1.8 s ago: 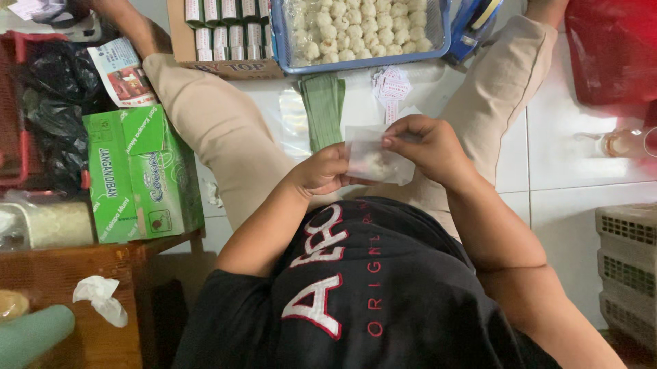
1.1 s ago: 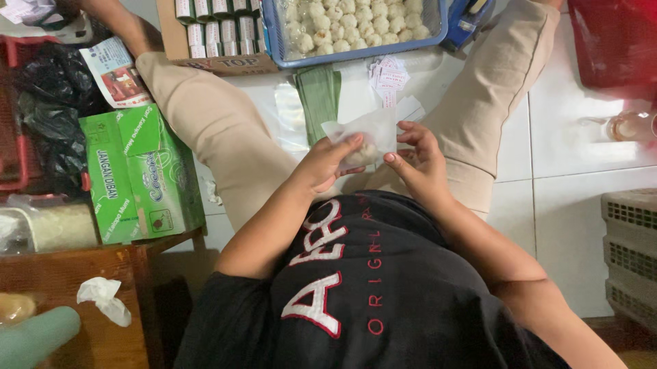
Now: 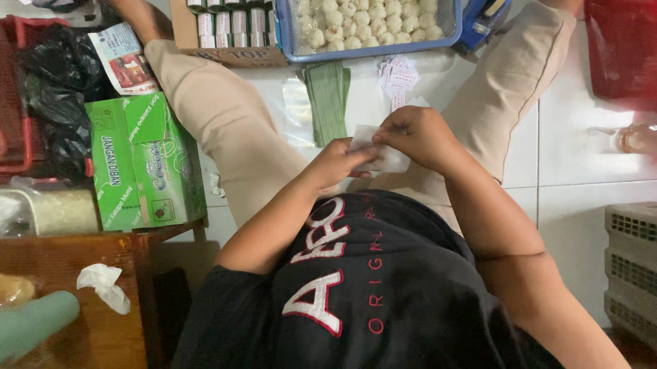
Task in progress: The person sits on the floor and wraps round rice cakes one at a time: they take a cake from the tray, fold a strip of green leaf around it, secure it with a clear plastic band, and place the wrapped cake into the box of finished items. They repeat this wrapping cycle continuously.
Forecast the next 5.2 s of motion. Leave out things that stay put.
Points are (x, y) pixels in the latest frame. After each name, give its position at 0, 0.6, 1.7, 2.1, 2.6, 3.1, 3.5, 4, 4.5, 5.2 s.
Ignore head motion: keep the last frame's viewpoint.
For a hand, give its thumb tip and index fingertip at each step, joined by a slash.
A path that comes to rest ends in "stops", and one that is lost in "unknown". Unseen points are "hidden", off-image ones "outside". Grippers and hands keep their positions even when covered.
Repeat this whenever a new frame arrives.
white round rice cake: (376, 159) hidden hidden hidden (374, 140) (375, 140) (377, 139) (359, 127) (352, 125) (358, 149)
clear plastic sheet: (376, 151) (356, 143) (360, 140) (355, 146) (375, 140) (376, 141) (378, 140) (359, 129) (352, 120) (356, 139)
green leaf strip: (327, 103) (327, 103) (327, 103) (327, 103) (327, 103) (327, 103) (327, 103) (340, 120) (351, 131) (349, 144)
left hand: (373, 152)/(379, 149) (358, 138)/(372, 133) (362, 137)/(371, 134) (350, 136)/(368, 131) (341, 109)/(323, 107) (314, 112)/(306, 114) (321, 103)/(308, 105) (332, 121)/(337, 112) (345, 123)/(353, 119) (353, 130)/(362, 123)
right hand: (379, 139)/(383, 133) (373, 150)/(366, 137) (369, 129)/(367, 121) (372, 161)/(364, 145) (378, 142)/(375, 137) (380, 141)/(377, 138) (382, 140)/(380, 137) (365, 134)/(364, 122) (358, 133)/(360, 122) (374, 169)/(345, 160)

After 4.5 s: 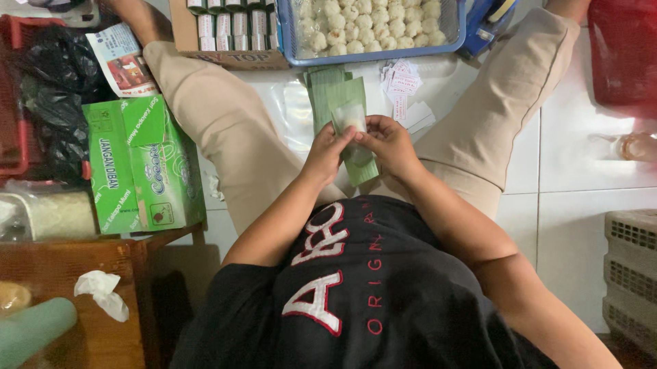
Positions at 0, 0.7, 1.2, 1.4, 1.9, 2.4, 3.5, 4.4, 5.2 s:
white round rice cake: (352, 127) (358, 153) (359, 154) (359, 154) hidden hidden hidden hidden hidden
clear plastic sheet: (352, 122) (357, 143) (359, 149) (359, 152) hidden hidden hidden hidden hidden
green leaf strip: (352, 138) (352, 153) (355, 167) (356, 167) (364, 142) (375, 146) (363, 163) (364, 157) (363, 146)
left hand: (345, 126)/(353, 121) (354, 133)/(363, 126) (356, 134)/(366, 131) (358, 136)/(366, 132) (368, 139)/(377, 134) (377, 168)/(381, 146) (364, 155)/(373, 146) (353, 144)/(366, 135) (359, 154)/(361, 141)
right hand: (359, 136)/(360, 124) (374, 173)/(345, 164) (366, 179)/(344, 169) (366, 181)/(346, 167) (368, 172)/(370, 161) (383, 153)/(393, 130) (385, 167)/(371, 144) (375, 175)/(369, 151) (372, 155)/(367, 143)

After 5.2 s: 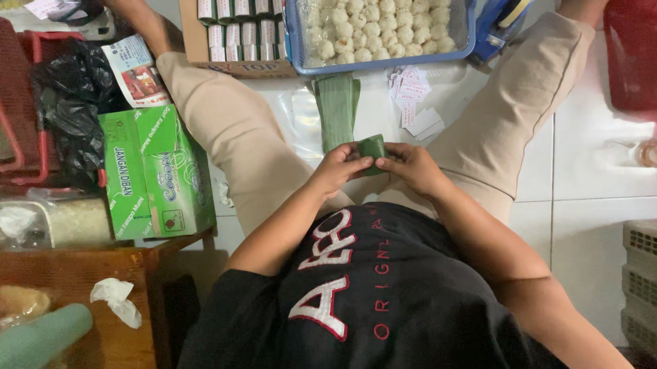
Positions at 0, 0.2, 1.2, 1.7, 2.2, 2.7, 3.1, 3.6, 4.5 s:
green leaf strip: (372, 154) (370, 159) (364, 152) (370, 146) (366, 148) (361, 153) (344, 159) (346, 163) (353, 152)
left hand: (367, 160)/(369, 147) (360, 154)/(362, 148) (334, 143)/(329, 142) (365, 149)/(359, 139) (364, 153)/(359, 139) (360, 158)/(352, 138) (344, 163)/(333, 143) (347, 166)/(336, 146) (350, 156)/(338, 132)
right hand: (380, 161)/(375, 148) (377, 161)/(370, 156) (375, 155)/(368, 149) (377, 151)/(369, 141) (379, 150)/(368, 144) (370, 154)/(362, 151) (419, 106)/(417, 92) (414, 115)/(417, 103) (386, 144)/(388, 143)

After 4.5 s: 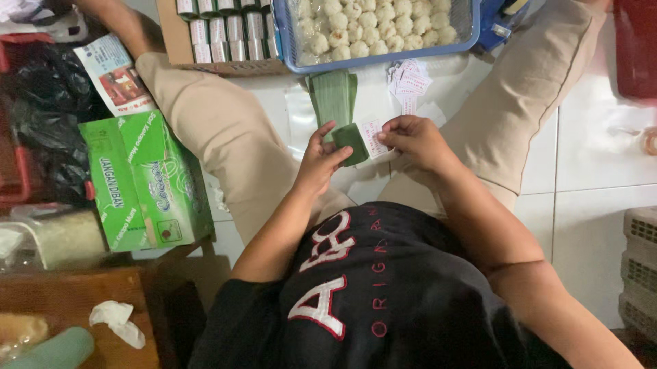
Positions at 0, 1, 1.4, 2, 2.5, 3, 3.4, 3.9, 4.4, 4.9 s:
green leaf strip: (349, 145) (355, 138) (357, 141) (357, 141) (359, 140) (372, 155) (364, 153) (361, 156) (366, 164) (370, 159)
small printed paper label: (374, 138) (362, 141) (362, 145) (361, 144) (362, 147) (376, 160) (366, 160) (367, 153) hidden hidden
left hand: (347, 150)/(333, 124) (356, 145)/(338, 115) (358, 148)/(340, 117) (357, 147)/(340, 119) (359, 149)/(344, 120) (371, 155)/(367, 146) (366, 156)/(359, 133) (359, 149)/(361, 142) (358, 148)/(367, 148) (369, 167)/(365, 150)
right hand: (384, 136)/(385, 134) (374, 143)/(376, 137) (376, 145)/(377, 139) (370, 155)/(376, 154) (374, 152)/(376, 136) (398, 141)/(395, 111) (377, 155)/(375, 143) (389, 164)/(398, 149) (379, 175)/(376, 154) (379, 173)/(380, 152)

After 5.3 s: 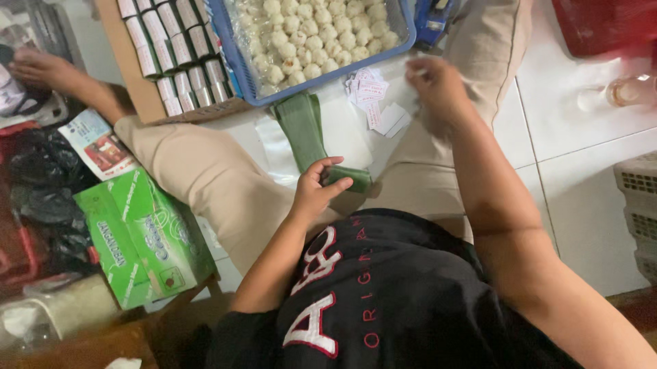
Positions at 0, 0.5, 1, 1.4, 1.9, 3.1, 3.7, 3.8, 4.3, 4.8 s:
green leaf strip: (347, 179) (341, 168) (336, 153) (331, 150) (332, 164) (334, 177) (337, 178) (335, 178) (249, 116) (243, 99)
left hand: (349, 182)/(342, 160) (341, 177)/(333, 156) (337, 161)/(324, 136) (339, 154)/(321, 131) (346, 162)/(334, 151) (346, 181)/(334, 155) (347, 191)/(332, 160) (345, 193)/(331, 156) (274, 133)/(247, 103) (249, 78)/(226, 59)
right hand: (407, 78)/(410, 62) (441, 22)/(443, 25) (424, 52)/(427, 51) (358, 149)/(358, 109) (363, 147)/(363, 131) (358, 184)/(345, 155) (359, 190)/(350, 153) (356, 191)/(348, 151) (346, 165)/(341, 124) (367, 154)/(367, 121)

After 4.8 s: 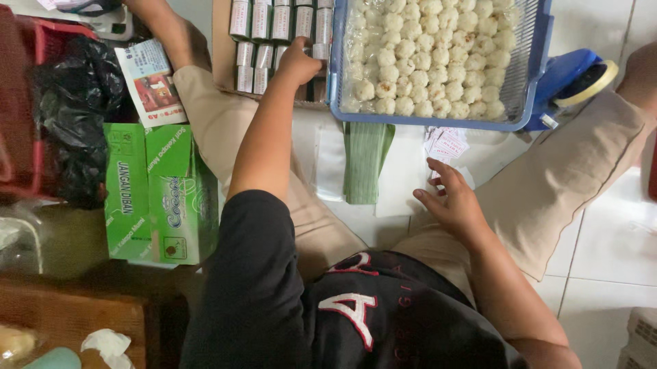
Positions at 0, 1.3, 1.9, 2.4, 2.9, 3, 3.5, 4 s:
clear plastic sheet: (400, 182) (400, 182) (395, 159) (380, 179) (413, 55) (413, 65) (391, 74) (393, 183)
white round rice cake: hidden hidden hidden hidden hidden hidden (380, 83) (393, 162)
left hand: (326, 64)/(311, 34) (372, 179)/(369, 161) (385, 162)/(371, 165) (347, 156)/(356, 147) (342, 153)/(351, 149) (348, 156)/(359, 151) (361, 160)/(369, 155) (364, 163)/(366, 143)
right hand: (417, 194)/(430, 162) (411, 144)/(413, 144) (401, 155)/(403, 156) (386, 158)/(372, 158) (387, 93)/(378, 69) (380, 98)/(375, 96) (376, 97)/(385, 85) (400, 164)/(389, 150)

